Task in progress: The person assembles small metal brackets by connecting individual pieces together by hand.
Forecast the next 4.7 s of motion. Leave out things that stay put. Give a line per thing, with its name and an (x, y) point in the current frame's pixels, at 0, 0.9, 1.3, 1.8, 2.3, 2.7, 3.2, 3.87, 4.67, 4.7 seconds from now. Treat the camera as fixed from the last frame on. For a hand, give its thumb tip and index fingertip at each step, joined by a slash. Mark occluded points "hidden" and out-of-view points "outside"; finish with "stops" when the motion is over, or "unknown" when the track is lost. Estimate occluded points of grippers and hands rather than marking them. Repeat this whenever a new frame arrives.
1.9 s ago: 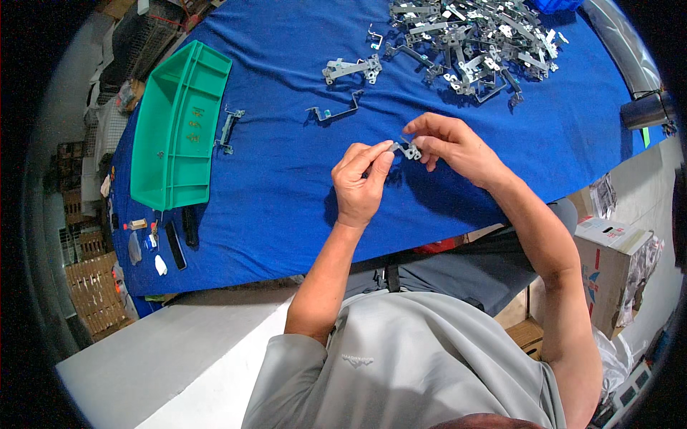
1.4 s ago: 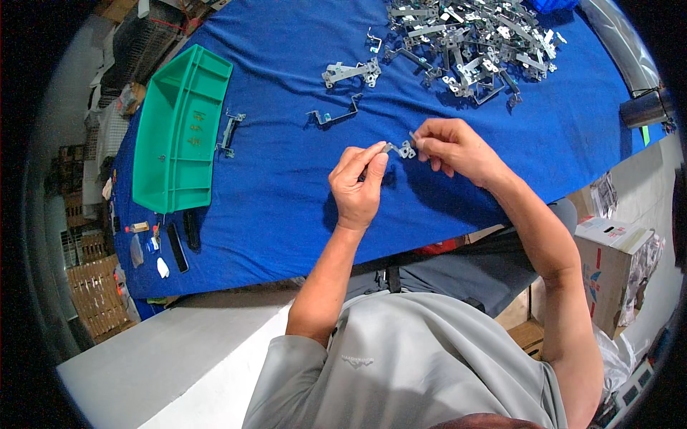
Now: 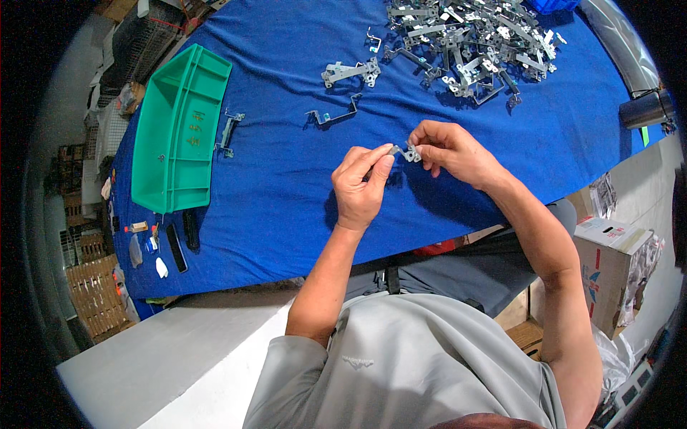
right hand: (415, 148)/(410, 153) (415, 149)/(411, 154) (413, 142)/(409, 149) (415, 151)/(415, 160) (413, 144)/(408, 148) (416, 149)/(414, 157) (413, 143)/(409, 148) (413, 151)/(411, 157) (413, 134)/(413, 139) (415, 133)/(415, 137)

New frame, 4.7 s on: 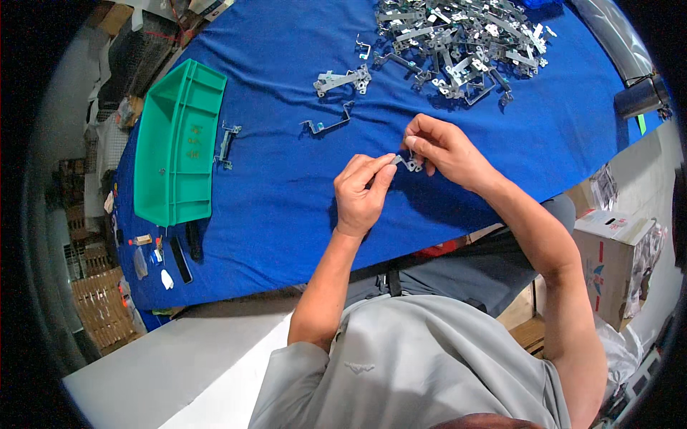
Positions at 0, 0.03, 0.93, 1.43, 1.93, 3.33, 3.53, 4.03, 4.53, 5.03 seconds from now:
bent silver metal bracket: (406, 163) (406, 163) (402, 159) (384, 149) (391, 150) (395, 152) (386, 148) (387, 148) stops
thin metal pin: (410, 153) (412, 152) hidden hidden hidden hidden (414, 140) (412, 139) stops
left hand: (392, 166)/(392, 157) (391, 165)/(390, 156) (389, 163)/(387, 152) (369, 154)/(368, 146) (379, 156)/(377, 146) (383, 158)/(381, 148) (376, 157)/(374, 146) (374, 155)/(372, 145) (380, 156)/(376, 147) (380, 158)/(378, 146)
right hand: (407, 139)/(407, 143) (408, 137)/(409, 141) (406, 149)/(402, 153) (402, 160)/(404, 167) (405, 156)/(408, 158) (407, 146)/(406, 142) (412, 138)/(412, 142) (407, 154)/(408, 156) (407, 153)/(410, 153) (412, 135)/(412, 140)

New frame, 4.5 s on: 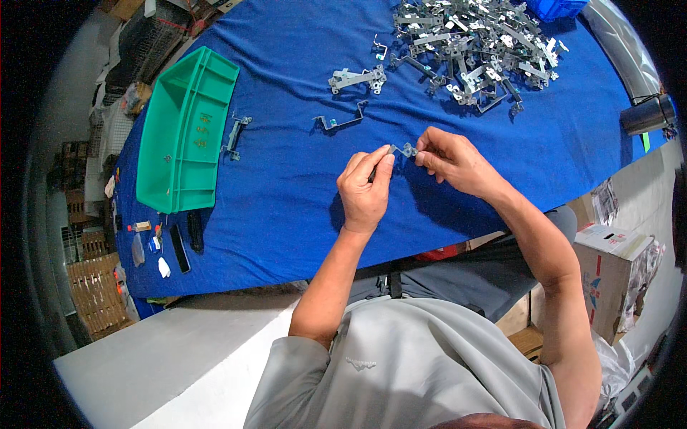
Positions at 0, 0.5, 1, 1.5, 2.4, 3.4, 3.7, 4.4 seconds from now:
right hand: (417, 155)/(420, 155) (423, 138)/(423, 143) (416, 156)/(416, 154) (424, 141)/(422, 148) (422, 138)/(422, 138) (414, 154)/(415, 153) (422, 139)/(423, 141) (415, 153)/(416, 155)

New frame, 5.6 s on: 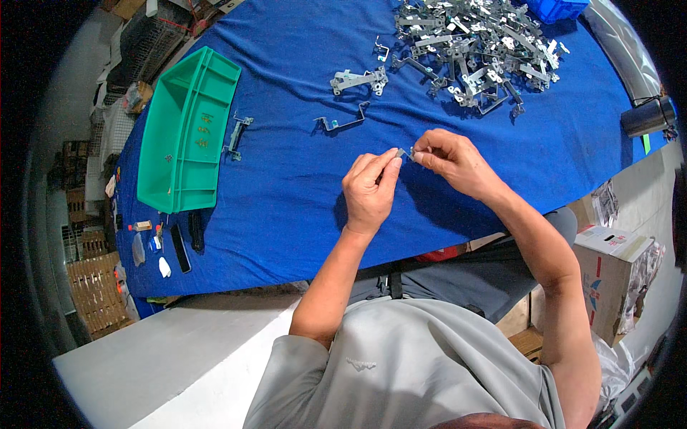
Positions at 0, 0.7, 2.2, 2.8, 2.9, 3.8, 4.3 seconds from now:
bent silver metal bracket: (405, 153) (400, 150) (379, 148) (387, 153) (391, 158) (391, 154) (401, 154)
left hand: (395, 159)/(394, 148) (388, 156)/(386, 148) (382, 154)/(371, 137) (385, 168)/(385, 136) (390, 167)/(390, 138) (387, 158)/(386, 142) (399, 166)/(395, 146)
right hand: (416, 154)/(417, 152) (416, 158)/(415, 161) (414, 188)/(405, 179) (419, 151)/(419, 142) (418, 156)/(416, 147) (415, 155)/(416, 158) (418, 152)/(415, 149)

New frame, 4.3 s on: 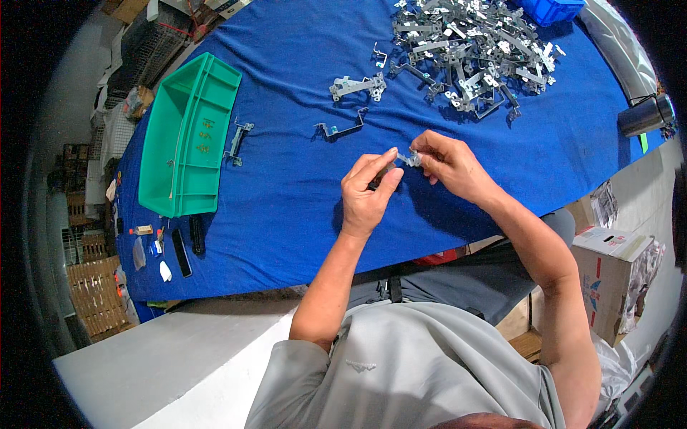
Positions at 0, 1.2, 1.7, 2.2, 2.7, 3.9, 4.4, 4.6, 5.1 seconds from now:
thin metal pin: hidden hidden (410, 154) (418, 148) hidden hidden hidden hidden (426, 157)
left hand: (398, 171)/(394, 151) (393, 170)/(389, 155) (397, 174)/(395, 161) (401, 178)/(399, 163) (395, 173)/(392, 159) (404, 179)/(403, 163) (395, 172)/(392, 159) stops
right hand: (417, 157)/(414, 154) (416, 160)/(415, 164) (417, 156)/(411, 160) (420, 148)/(419, 156) (418, 164)/(416, 168) (414, 158)/(411, 161) (416, 163)/(416, 169) (417, 159)/(413, 163) (423, 148)/(420, 154)

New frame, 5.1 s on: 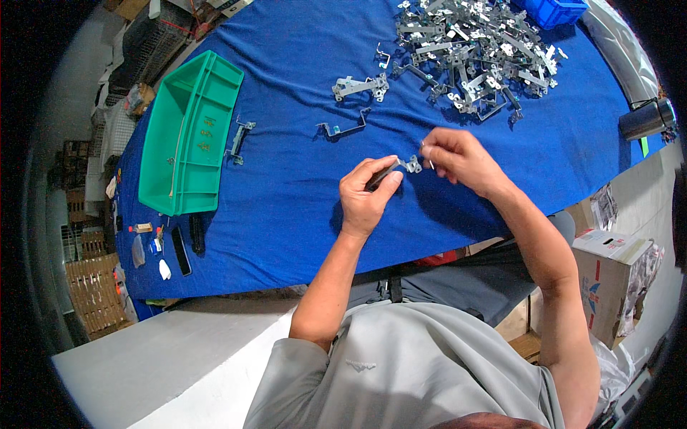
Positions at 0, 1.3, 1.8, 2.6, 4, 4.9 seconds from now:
thin metal pin: (428, 158) hidden hidden hidden hidden (419, 144)
right hand: (425, 149)/(422, 155) (418, 165)/(416, 169) (419, 163)/(418, 166) (419, 161)/(419, 167) (420, 163)/(417, 166) (421, 147)/(420, 152)

